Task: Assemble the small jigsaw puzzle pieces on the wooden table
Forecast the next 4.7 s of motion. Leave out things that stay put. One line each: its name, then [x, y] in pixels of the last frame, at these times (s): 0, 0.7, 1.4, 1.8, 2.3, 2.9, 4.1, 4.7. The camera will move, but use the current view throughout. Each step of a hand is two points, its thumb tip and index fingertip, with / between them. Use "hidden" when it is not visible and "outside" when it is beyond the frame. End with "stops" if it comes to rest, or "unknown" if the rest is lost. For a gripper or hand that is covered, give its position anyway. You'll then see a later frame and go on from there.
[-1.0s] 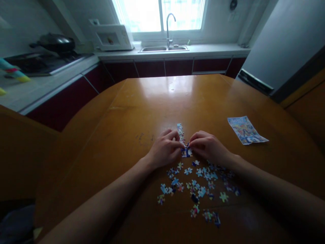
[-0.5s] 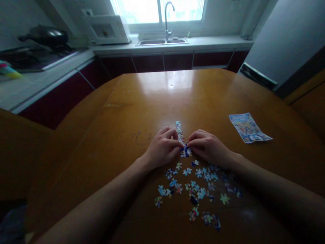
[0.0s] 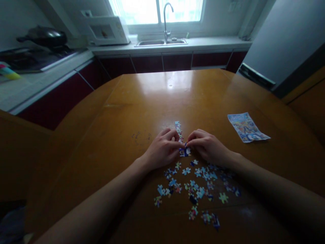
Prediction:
left hand: [179, 148]/[186, 149] [178, 146]/[187, 147] [177, 147]/[187, 149] [176, 146]/[187, 147] [177, 142]/[183, 146] [173, 144]/[184, 145] [174, 144]/[185, 144] [177, 141]/[182, 145]

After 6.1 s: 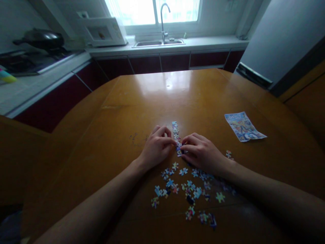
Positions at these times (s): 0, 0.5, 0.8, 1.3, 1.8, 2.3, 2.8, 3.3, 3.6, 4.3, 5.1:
left hand: [172, 141]/[178, 146] [172, 142]/[177, 148] [171, 143]/[180, 146] [167, 140]/[175, 143] [166, 139]/[174, 142] [171, 146]/[182, 149] [164, 140]/[175, 138] [167, 139]/[175, 140] [172, 144]/[179, 144] [178, 158]/[184, 155] [171, 145]/[175, 148]
right hand: [183, 154]/[181, 154] [182, 154]/[178, 150] [190, 143]/[185, 145] [192, 142]/[185, 144] [191, 143]/[184, 146] [189, 145]/[182, 148] [208, 125]/[200, 124] [229, 120]/[222, 121] [220, 131]/[215, 132] [218, 136]/[211, 136] [218, 136]/[212, 137]

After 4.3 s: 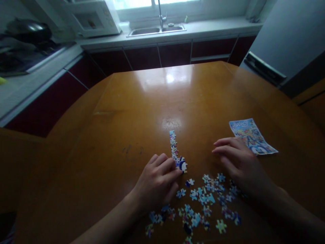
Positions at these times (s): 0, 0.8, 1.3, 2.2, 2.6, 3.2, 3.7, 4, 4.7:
left hand: [176, 179]/[182, 175] [167, 165]/[172, 167] [172, 172]/[182, 166] [161, 154]/[166, 152] [163, 154]/[168, 155] [161, 152]/[167, 152] stops

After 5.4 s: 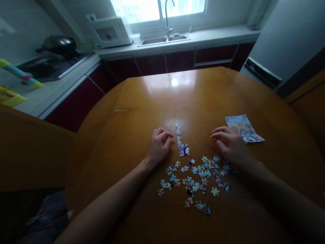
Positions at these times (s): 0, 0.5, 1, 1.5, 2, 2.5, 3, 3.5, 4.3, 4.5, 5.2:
pink and red puzzle piece: [177, 182] [177, 182] [177, 182] [178, 183] [185, 160] [183, 140] stops
left hand: [168, 138]/[172, 139] [169, 138]/[173, 139] [168, 138]/[173, 139] [169, 137]/[173, 139] [171, 139]/[175, 140] [173, 140]/[178, 141] [175, 143]/[182, 139] [176, 144]/[184, 140] [173, 143]/[182, 137] [172, 143]/[182, 137] [175, 143]/[182, 139]
right hand: [217, 139]/[212, 140] [195, 166]/[188, 165] [204, 152]/[200, 151] [180, 185]/[178, 185] [187, 161]/[185, 162] [185, 139]/[185, 140] [185, 140]/[185, 142] [185, 139]/[186, 141] [188, 137]/[186, 137] [189, 137]/[185, 140] [188, 138]/[183, 141]

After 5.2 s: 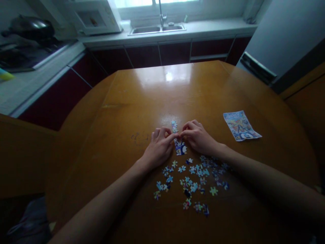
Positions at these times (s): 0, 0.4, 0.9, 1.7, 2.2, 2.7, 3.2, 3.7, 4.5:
purple multicolored puzzle piece: [202, 189] [202, 189] [202, 189] [202, 189] [203, 190] [206, 170] [183, 140] stops
left hand: [172, 142]/[179, 137] [170, 139]/[178, 129] [167, 136]/[174, 127] [168, 136]/[174, 128] [168, 137]/[175, 129] [168, 137]/[175, 131] [169, 138]/[175, 135] [171, 140]/[177, 138] [172, 143]/[179, 139]
right hand: [186, 136]/[180, 140] [195, 125]/[188, 129] [230, 134]/[225, 134] [216, 179]/[209, 180] [204, 194]/[207, 193] [207, 172]/[208, 173] [183, 141]/[184, 141] [184, 141]/[184, 141] [186, 138]/[185, 142]

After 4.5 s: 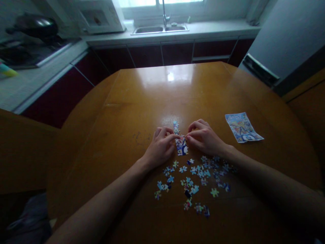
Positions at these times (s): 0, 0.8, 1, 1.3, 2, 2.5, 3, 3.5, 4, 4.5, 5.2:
left hand: [173, 143]/[181, 139] [169, 143]/[180, 138] [169, 143]/[181, 140] [172, 144]/[182, 141] [170, 142]/[179, 139] [172, 142]/[180, 137] [167, 138]/[173, 133] stops
right hand: [187, 138]/[187, 142] [191, 132]/[190, 137] [188, 137]/[188, 142] [185, 143]/[186, 146] [189, 136]/[187, 140] [188, 137]/[183, 139] [193, 131]/[186, 131] [193, 129]/[189, 132] stops

